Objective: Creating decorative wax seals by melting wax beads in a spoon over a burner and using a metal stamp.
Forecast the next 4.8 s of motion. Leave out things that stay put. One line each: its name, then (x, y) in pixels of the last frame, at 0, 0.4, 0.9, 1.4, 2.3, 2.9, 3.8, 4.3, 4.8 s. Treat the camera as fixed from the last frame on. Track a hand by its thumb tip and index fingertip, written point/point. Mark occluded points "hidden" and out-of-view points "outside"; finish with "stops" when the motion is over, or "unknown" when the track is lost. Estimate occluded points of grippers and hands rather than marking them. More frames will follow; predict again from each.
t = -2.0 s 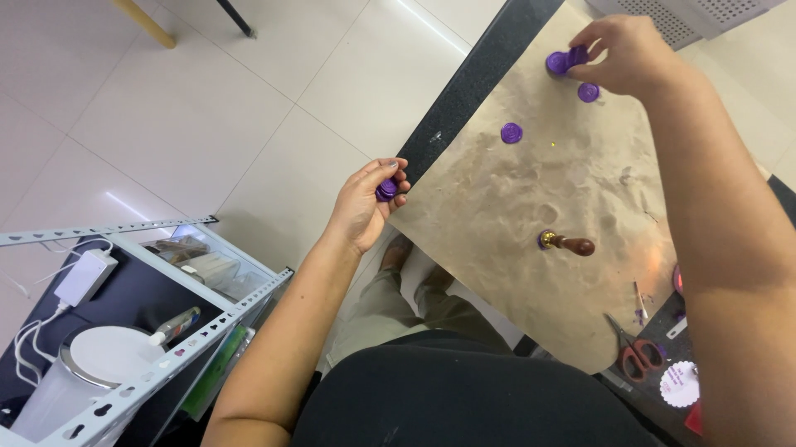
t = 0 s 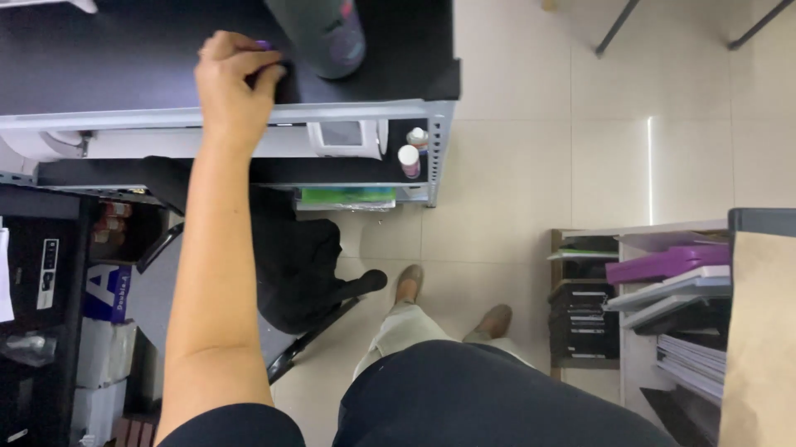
stack of purple wax seals: (262, 46) (255, 49) (246, 54) (237, 58) (240, 54) (233, 53) hidden hidden hidden
stack of purple wax seals: hidden (252, 46) (252, 46) (260, 58) (265, 51) (268, 45) hidden hidden hidden
left hand: (277, 65)/(280, 54) (194, 87)/(185, 55) (213, 92)/(191, 56) (247, 81)/(243, 42) (237, 68)/(245, 60) (217, 54)/outside outside outside outside
right hand: (734, 221)/(716, 183) (291, 127)/(239, 118) (229, 73)/(230, 68) (291, 69)/(275, 58) (292, 65)/(281, 69) (304, 124)/(286, 107) outside outside outside

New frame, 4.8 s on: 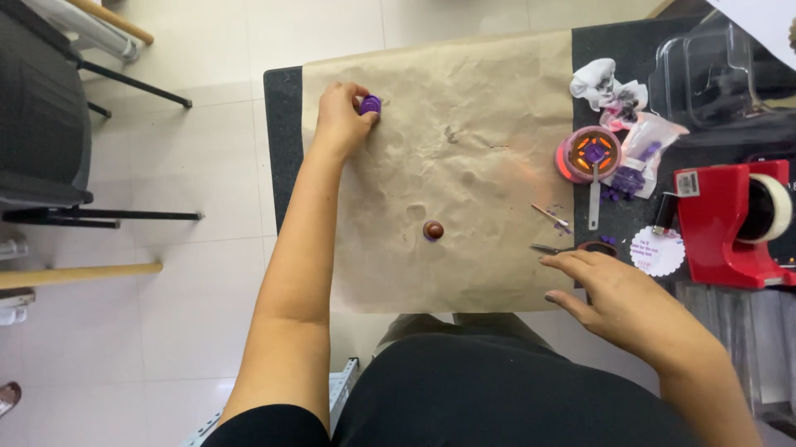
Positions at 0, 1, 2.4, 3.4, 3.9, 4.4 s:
purple wax seal: (371, 104) (365, 101) (344, 114) stops
purple wax seal: (369, 112) (362, 116) (337, 122) stops
thin stirring stick: (550, 216) (550, 216) (550, 216) (549, 212) (541, 204) (634, 151)
left hand: (375, 112)/(368, 97) (365, 107)/(362, 101) (409, 258)/(390, 209) (518, 252)/(527, 229) (525, 244)/(537, 227) (569, 211)/(561, 205)
right hand: (553, 297)/(540, 259) (551, 324)/(550, 283) (478, 261)/(474, 237) (572, 220)/(578, 234) (552, 203)/(550, 207) (654, 153)/(644, 148)

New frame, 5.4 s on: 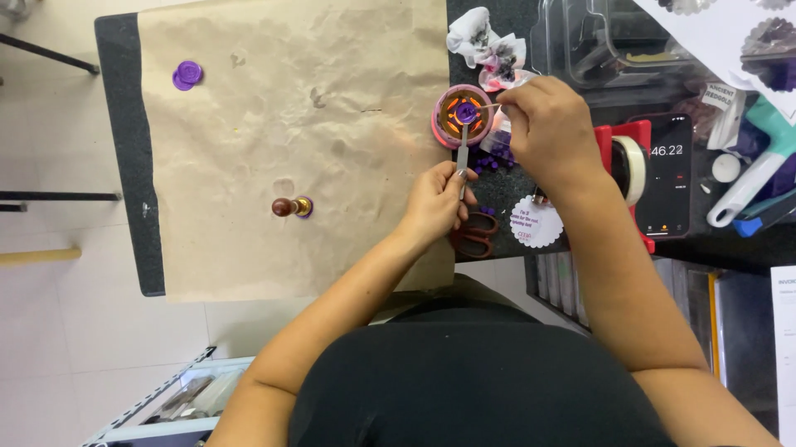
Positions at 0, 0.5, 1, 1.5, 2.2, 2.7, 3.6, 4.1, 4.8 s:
right hand: (512, 102)/(502, 102) (505, 104)/(495, 106) (504, 109)/(497, 107) (501, 118)/(493, 110) (509, 104)/(501, 105) (508, 112)/(497, 113) stops

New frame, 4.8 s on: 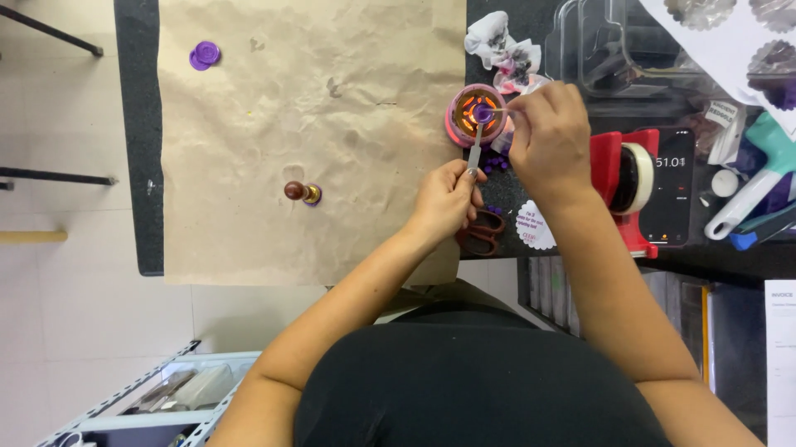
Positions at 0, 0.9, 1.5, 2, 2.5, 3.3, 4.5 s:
right hand: (523, 112)/(514, 110) (510, 112)/(513, 117) (510, 114)/(511, 115) (525, 103)/(528, 111) (502, 116)/(509, 117) (510, 117)/(506, 118) (502, 114)/(513, 116)

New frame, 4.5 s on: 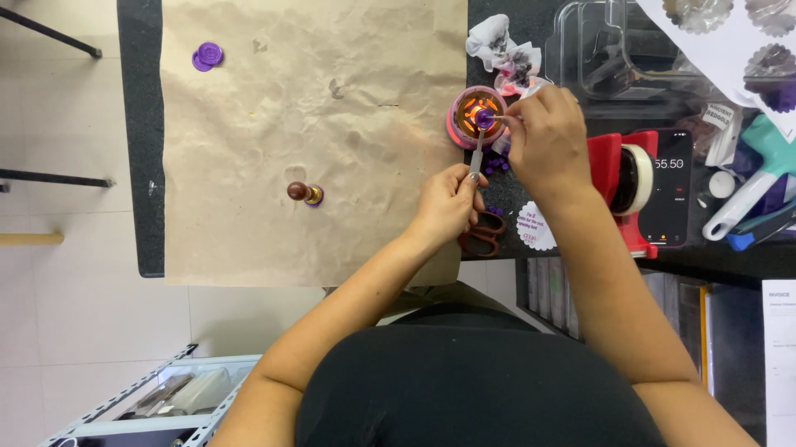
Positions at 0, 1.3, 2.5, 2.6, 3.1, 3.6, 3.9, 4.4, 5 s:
right hand: (503, 116)/(514, 118) (507, 116)/(511, 116) (509, 128)/(515, 137) (512, 134)/(519, 138) (512, 135)/(518, 136) (510, 132)/(510, 137) (510, 128)/(509, 133) (512, 138)/(507, 142) (510, 138)/(510, 139)

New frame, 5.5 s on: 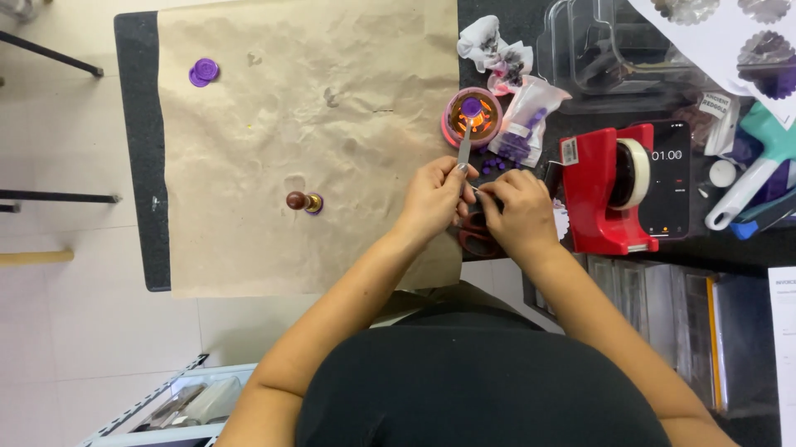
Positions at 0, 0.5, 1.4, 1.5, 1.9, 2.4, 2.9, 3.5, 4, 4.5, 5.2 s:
metal wax melting spoon: (466, 140) (478, 150) (413, 189) (409, 192) (409, 185) (402, 186) (401, 187) stops
left hand: (460, 167)/(474, 175) (474, 178)/(490, 186) (377, 256)/(381, 245) (377, 261)/(376, 230) (392, 268)/(380, 221) (401, 258)/(384, 219) (418, 254)/(400, 215) (391, 251)/(393, 226) (386, 250)/(399, 242) stops
right hand: (481, 193)/(484, 193) (485, 179)/(484, 170) (423, 203)/(420, 207) (422, 204)/(418, 205) (427, 196)/(422, 193) (421, 199)/(416, 195) (421, 198)/(417, 194) (422, 197)/(418, 195) (413, 198)/(411, 201) stops

